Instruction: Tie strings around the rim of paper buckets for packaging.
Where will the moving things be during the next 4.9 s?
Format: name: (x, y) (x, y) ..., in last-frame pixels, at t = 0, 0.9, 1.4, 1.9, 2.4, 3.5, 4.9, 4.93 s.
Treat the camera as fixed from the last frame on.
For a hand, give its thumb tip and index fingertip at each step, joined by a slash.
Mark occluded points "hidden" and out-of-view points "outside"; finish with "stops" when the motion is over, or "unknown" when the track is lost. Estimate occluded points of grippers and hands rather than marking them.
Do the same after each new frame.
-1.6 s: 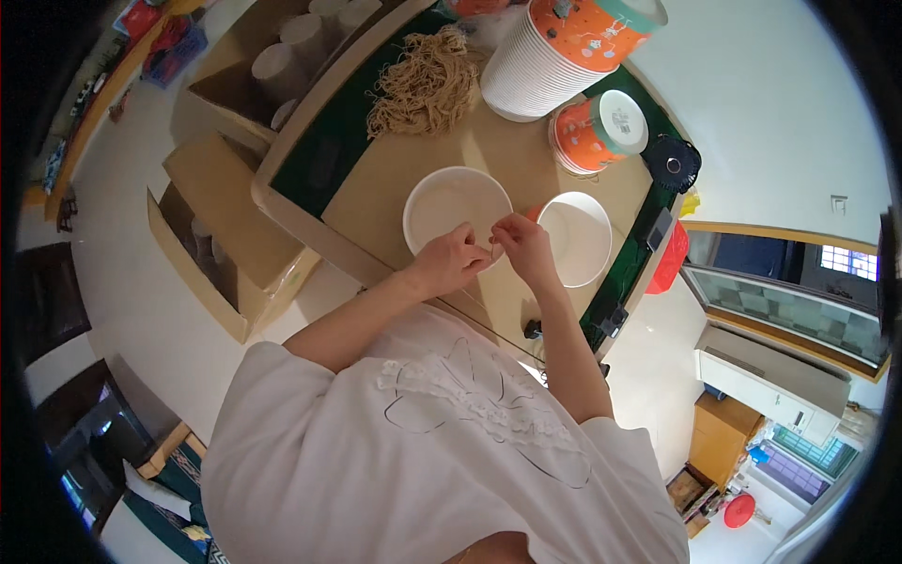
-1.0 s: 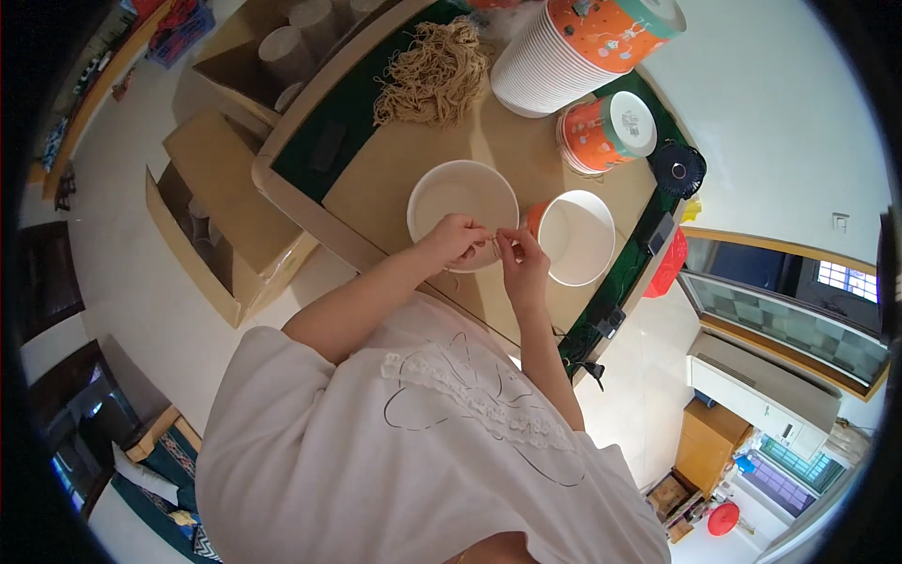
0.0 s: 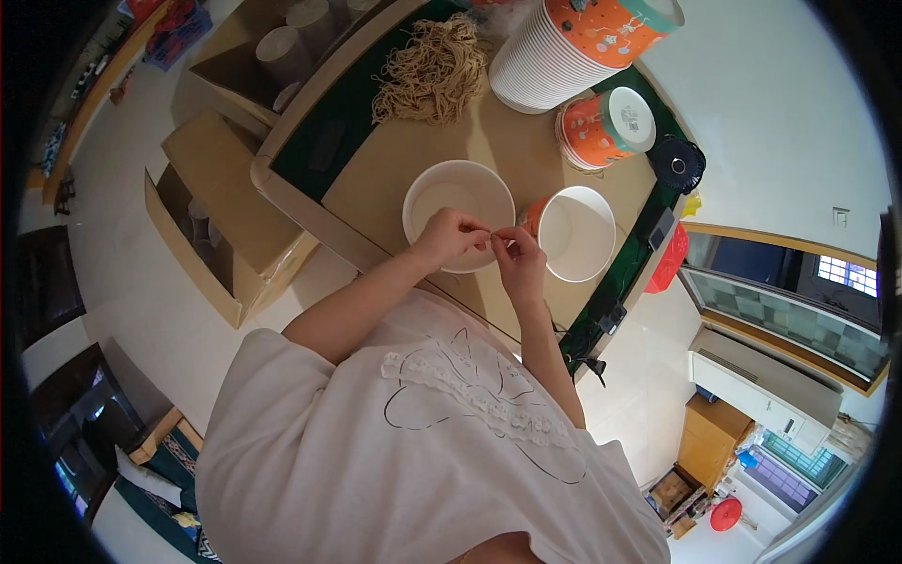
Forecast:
left hand: (484, 235)/(487, 235) (480, 232)/(478, 231) (481, 230)/(479, 233) (479, 228)/(477, 231) (480, 226)/(477, 229) (478, 235)/(475, 236) (472, 225)/(467, 223) (472, 225)/(468, 223)

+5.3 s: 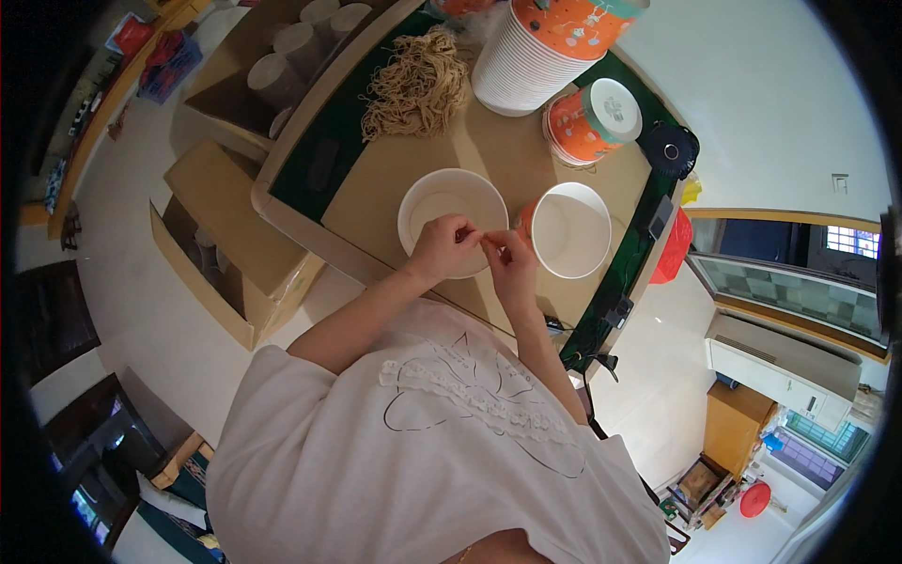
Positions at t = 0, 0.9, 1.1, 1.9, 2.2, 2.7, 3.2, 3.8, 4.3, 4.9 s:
orange paper bucket with white inside: (452, 216) (452, 214) (449, 220) (467, 240) (475, 236) (475, 236) (461, 243) (463, 215) stops
piece of tan twine: (481, 235) (502, 255) (487, 238) (423, 169) (434, 245) (466, 297) (465, 300) (479, 297) (479, 282) (488, 270)
left hand: (477, 236)/(471, 235) (500, 284)/(493, 285) (459, 204)/(455, 203) (371, 157)/(372, 163) (428, 217)/(435, 225) (420, 278)/(423, 285) (432, 284)/(431, 275) (471, 301)/(478, 291) (470, 273)/(482, 252) (481, 233)/(488, 219)
right hand: (485, 244)/(489, 240) (496, 250)/(503, 238) (484, 240)/(496, 220) (488, 193)/(486, 178) (434, 292)/(427, 286) (515, 293)/(510, 286) (516, 291)/(521, 279) (487, 305)/(488, 306) (483, 310)/(480, 311) (494, 277)/(492, 279)

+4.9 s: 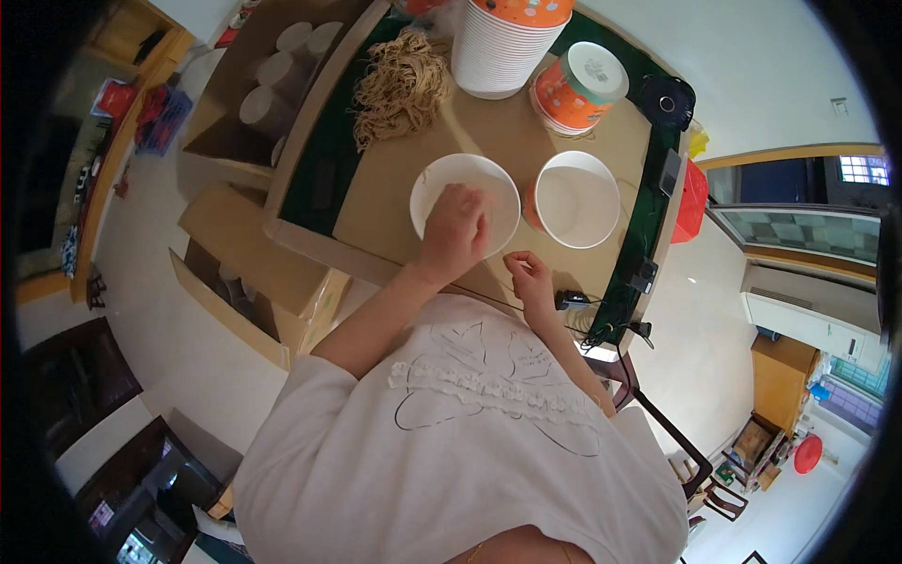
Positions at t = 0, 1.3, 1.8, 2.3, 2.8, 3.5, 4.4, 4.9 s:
piece of tan twine: (499, 254) (439, 215) (440, 215) (434, 208) (434, 205) (489, 228) stops
left hand: (483, 218)/(487, 204) (499, 248)/(493, 252) (498, 249)/(493, 248) (491, 249)/(495, 242) (494, 234)/(489, 230) (468, 234)/(473, 222) (497, 235)/(487, 232) (491, 245)/(491, 246)
right hand: (509, 260)/(506, 263) (508, 258)/(505, 257) (508, 255)/(506, 254) (508, 251)/(507, 251) (521, 246)/(525, 239) (504, 228)/(503, 222) (505, 231)/(503, 226) (508, 224)/(505, 222)

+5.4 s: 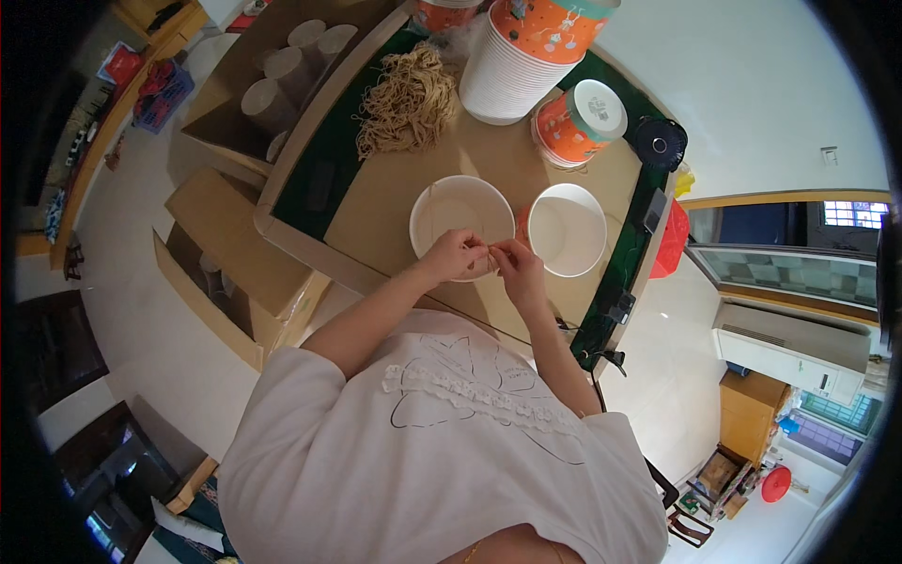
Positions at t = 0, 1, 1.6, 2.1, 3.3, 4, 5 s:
orange paper bucket with white inside: (462, 223) (459, 227) (461, 227) (459, 226) (456, 232) (452, 231) (459, 262)
piece of tan twine: (482, 237) (486, 256) (485, 254) (477, 255) (477, 262) (474, 242) (492, 264)
left hand: (487, 251)/(484, 252) (481, 252)/(482, 251) (479, 252)/(480, 247) (471, 239)/(470, 239) (469, 262)/(465, 256) (467, 242)/(461, 242) (482, 262)/(483, 263)

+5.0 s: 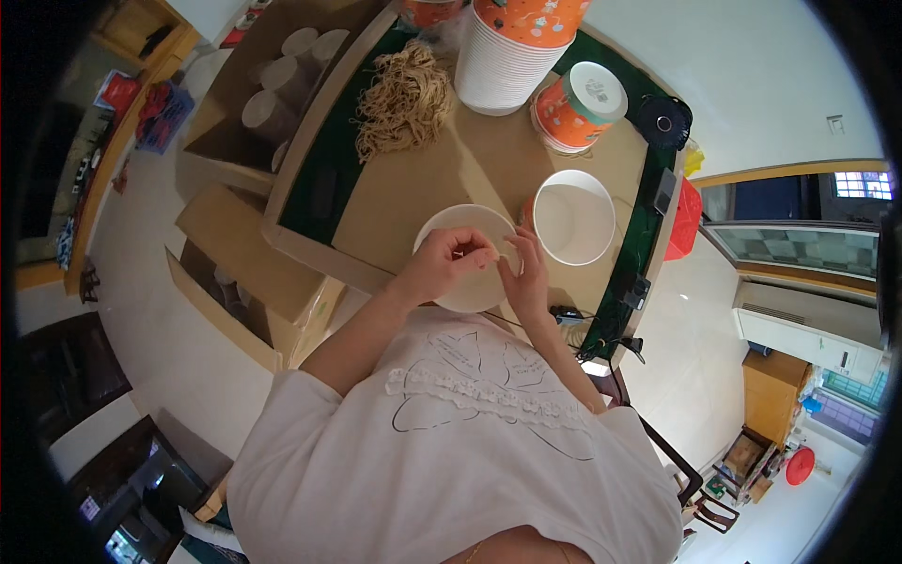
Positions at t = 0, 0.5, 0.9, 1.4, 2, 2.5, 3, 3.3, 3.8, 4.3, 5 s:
orange paper bucket with white inside: (465, 258) (443, 262) (442, 261) (443, 267) (605, 124) (598, 95) (584, 103) stops
orange paper bucket with white inside: (572, 217) (572, 217) (572, 217) (572, 217) (572, 217) (572, 217) (572, 217) (572, 217) (533, 218) stops
left hand: (486, 256)/(487, 258) (392, 228)/(396, 232) (400, 226)/(406, 236) (395, 243)/(406, 260) (572, 154)/(568, 78) (576, 129)/(594, 89) outside (418, 112)/(413, 108) (412, 135)/(407, 132) (393, 111)/(389, 112) (409, 42)/(409, 48)
right hand: (512, 249)/(516, 243) (501, 240)/(501, 239) (494, 227)/(489, 232) (480, 259)/(474, 262) (648, 139)/(637, 125) (628, 103)/(629, 91) (648, 142)/(650, 129) (634, 200)/(637, 188) (566, 231)/(580, 211) (593, 235)/(605, 216) (533, 214)/(523, 201)

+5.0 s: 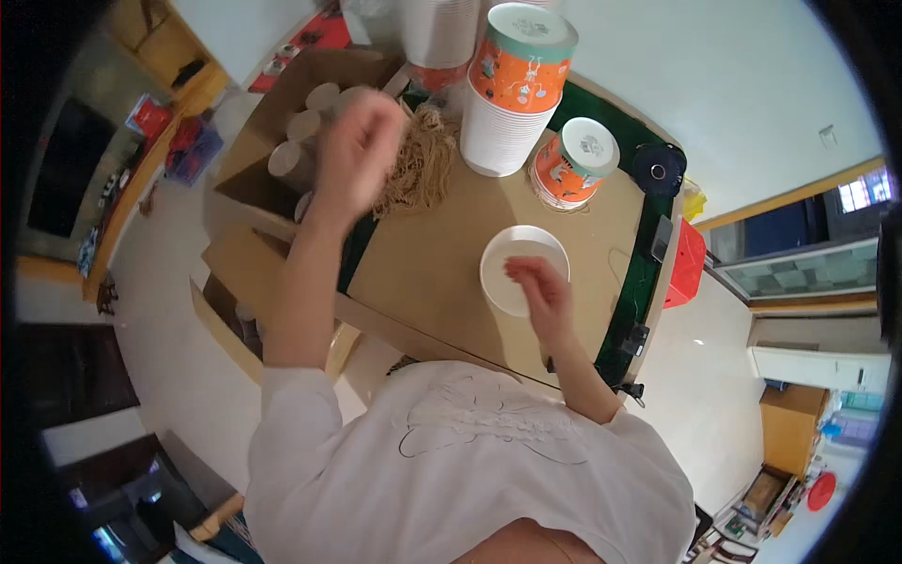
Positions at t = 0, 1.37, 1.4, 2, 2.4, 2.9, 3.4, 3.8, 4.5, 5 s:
orange paper bucket with white inside: (524, 268) (523, 275) (518, 273) (485, 232) (485, 232) (483, 234) (479, 236) (485, 241) (491, 242) (496, 246)
piece of tan twine: (410, 141) (582, 284) (582, 284) (521, 298) (526, 300) (527, 298) (506, 300) (505, 267) (520, 257) (530, 260)
left hand: (398, 128)/(398, 134) (492, 319)/(501, 309) (479, 311)/(489, 303) (518, 280)/(523, 275) (512, 253)/(513, 249) (519, 248)/(520, 245) (511, 254)/(513, 251) (516, 262)/(518, 266) (527, 272)/(523, 269) (527, 260)/(529, 266)
right hand: (519, 272)/(510, 260) (588, 291)/(591, 279) (588, 292)/(592, 280) (535, 286)/(536, 276) (542, 258)/(542, 259) (532, 254)/(532, 254) (522, 274)/(522, 264) (527, 244)/(525, 237) (526, 252)/(524, 249) (531, 263)/(533, 258)

